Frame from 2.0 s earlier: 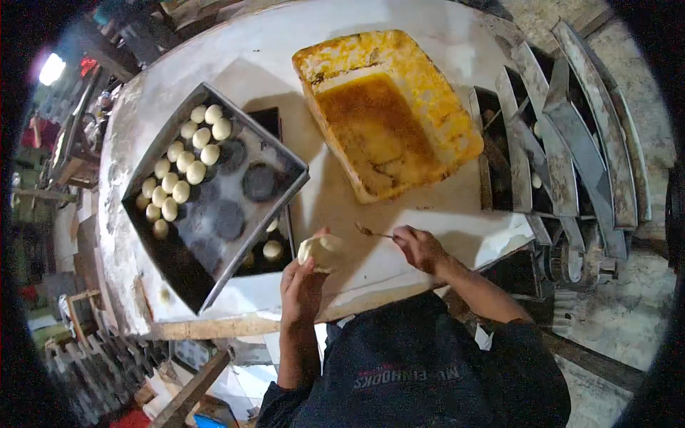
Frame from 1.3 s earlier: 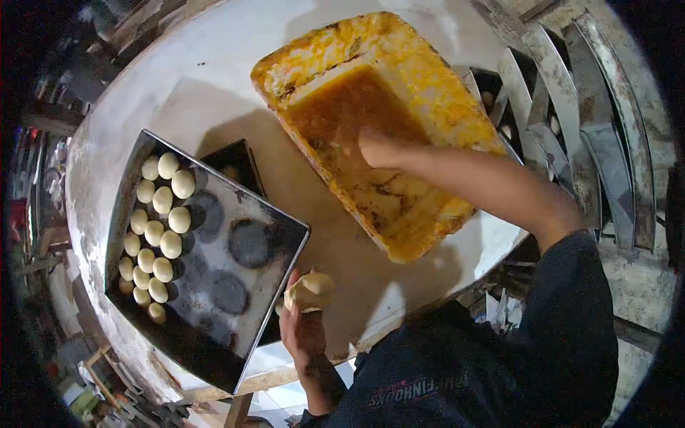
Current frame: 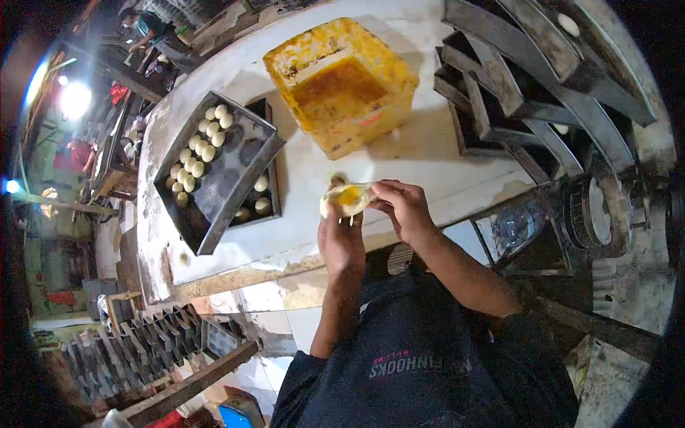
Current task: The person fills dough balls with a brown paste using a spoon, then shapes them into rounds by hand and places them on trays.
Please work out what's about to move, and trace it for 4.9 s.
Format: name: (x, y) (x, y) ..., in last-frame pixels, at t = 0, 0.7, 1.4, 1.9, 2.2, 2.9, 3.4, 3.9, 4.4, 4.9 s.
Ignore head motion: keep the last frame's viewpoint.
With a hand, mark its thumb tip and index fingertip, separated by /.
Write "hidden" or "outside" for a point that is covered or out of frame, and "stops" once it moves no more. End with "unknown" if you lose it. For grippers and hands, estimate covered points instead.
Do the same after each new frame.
pale dough ball: (348, 199) (297, 304) (234, 322) (342, 231) (514, 195) (596, 42) stops
pale dough ball: (209, 153) (209, 153) (209, 153) (209, 153) (209, 153) (209, 153) (209, 153) (241, 161) (472, 244) (392, 245)
left hand: (328, 205)/(335, 189) (300, 335)/(268, 322) (204, 354)/(174, 329) (357, 210)/(344, 221) (548, 202)/(541, 154) (433, 142)/(414, 124) (201, 158)/(194, 160) (246, 180)/(217, 147) (468, 258)/(456, 219) (402, 249)/(409, 244)
right hand: (376, 185)/(369, 183) (290, 336)/(286, 309) (211, 348)/(186, 342) (363, 246)/(347, 217) (579, 184)/(576, 138) (588, 21)/(580, 14) (509, 99)/(499, 66) (317, 172)/(321, 163) (482, 256)/(477, 219) (405, 213)/(392, 208)

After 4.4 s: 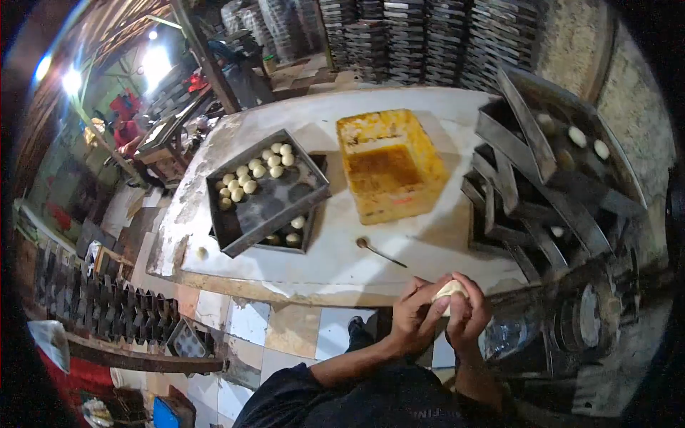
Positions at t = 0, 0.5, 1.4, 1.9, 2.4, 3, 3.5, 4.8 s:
metal spoon: (380, 253) (380, 253) (378, 161) (371, 169) (355, 224) (378, 245) stops
pale dough ball: (451, 294) (391, 289) (317, 190) (309, 187) (335, 208) (377, 251) (377, 297) hidden
left hand: (446, 304)/(443, 275) (398, 292)/(404, 293) (308, 187)/(318, 182) (301, 185)/(310, 182) (322, 203)/(335, 204) (391, 272)/(366, 243) (393, 313)/(375, 288) (480, 271)/(480, 247)
right hand: (454, 296)/(457, 275) (408, 266)/(400, 262) (386, 166)/(384, 166) (373, 166)/(373, 173) (373, 233)/(361, 219) (381, 259)/(388, 247) (389, 315)/(396, 288) (485, 260)/(487, 232)

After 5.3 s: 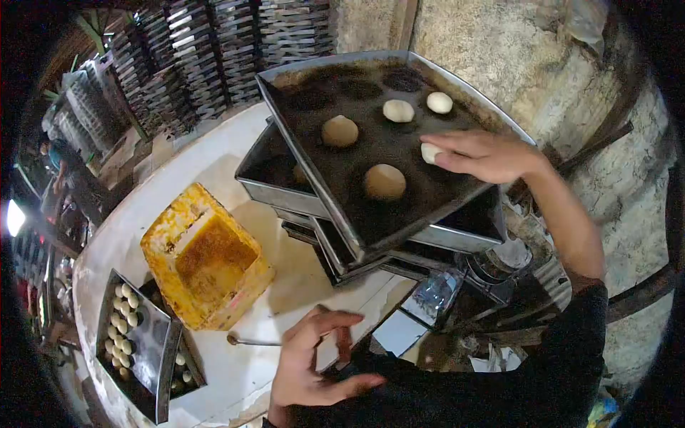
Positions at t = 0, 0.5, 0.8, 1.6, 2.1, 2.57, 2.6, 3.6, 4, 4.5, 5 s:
metal spoon: (254, 342) (254, 342) (254, 342) (254, 342) (254, 342) (225, 343) (217, 335) (167, 286) (230, 342) (259, 342) (259, 342)
pale dough ball: (132, 318) (132, 318) (131, 313) (308, 414) (257, 405) (167, 378) (167, 375) (148, 332) (194, 357) (233, 401) outside
left hand: (379, 372)/(355, 318) (135, 336)/(128, 332) (132, 309)/(132, 316) (314, 419)/(292, 392) (248, 405)/(259, 399) (161, 383)/(167, 368) (160, 380)/(165, 365) (142, 336)/(151, 322) (184, 362)/(193, 352) (244, 399)/(224, 387) outside
right hand: (440, 159)/(431, 138) (376, 316)/(397, 222) (202, 349)/(209, 335) (307, 411)/(299, 396) (245, 383)/(240, 381) (232, 347)/(229, 341) (222, 343)/(220, 337) (165, 289)/(172, 298) (251, 351)/(229, 342) (238, 419)/(236, 403) outside

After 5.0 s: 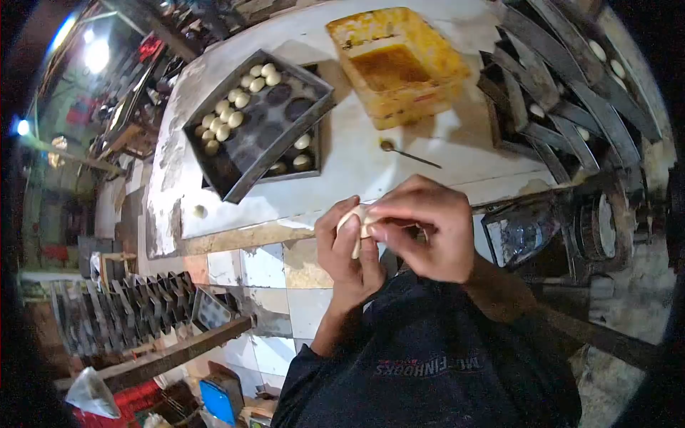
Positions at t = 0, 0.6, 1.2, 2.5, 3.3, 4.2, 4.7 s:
metal spoon: (409, 155) (409, 155) (409, 155) (399, 153) (394, 159) (409, 162) (409, 162)
pale dough ball: (355, 226) (243, 225) (554, 136) (625, 88) (625, 88) hidden hidden
left hand: (386, 243)/(353, 212) (264, 253)/(240, 215) (550, 155)/(540, 154) (330, 178)/(328, 175) (334, 182)/(329, 176) (341, 175)/(334, 169) (337, 173)/(334, 175)
right hand: (378, 233)/(376, 203) (281, 249)/(264, 233) (579, 150)/(578, 120) (409, 150)/(412, 143) (399, 152)/(390, 137) unknown

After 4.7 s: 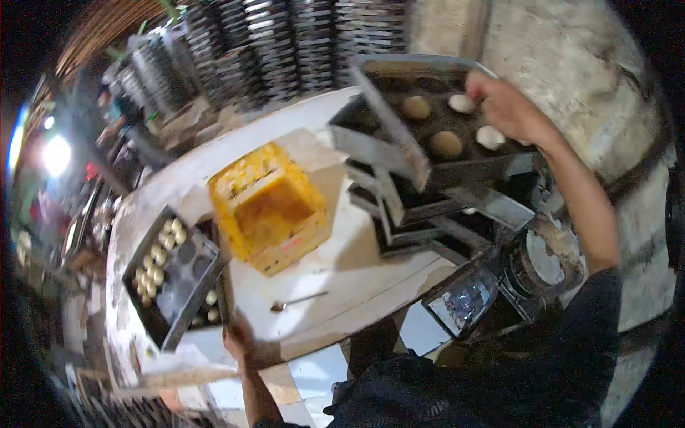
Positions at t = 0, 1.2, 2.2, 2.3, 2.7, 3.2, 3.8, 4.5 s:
left hand: (239, 324)/(238, 324) outside unknown
right hand: (482, 113)/(473, 99) outside unknown

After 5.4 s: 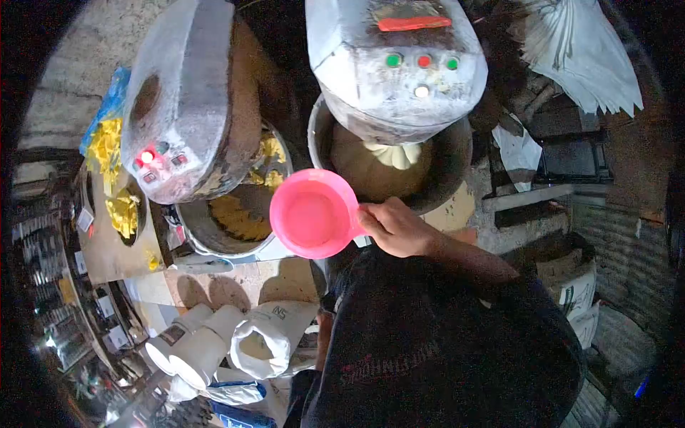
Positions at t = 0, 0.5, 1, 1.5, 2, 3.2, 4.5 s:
pink plastic water dipper: (314, 213) (362, 208) (362, 212) (360, 208) (362, 205) (359, 209) (356, 215)
left hand: (328, 305)/(326, 304) (306, 264)/(302, 260) (331, 289)/(331, 287) (332, 284)/(333, 283) (331, 288)/(329, 285) (323, 283)/(328, 282) (325, 285)/(327, 284)
right hand: (361, 218)/(361, 220) (399, 223)/(397, 215) (398, 221)/(397, 219) (397, 219)/(395, 213) (395, 212)/(396, 216) (396, 211)/(395, 212) (394, 213)/(392, 218)

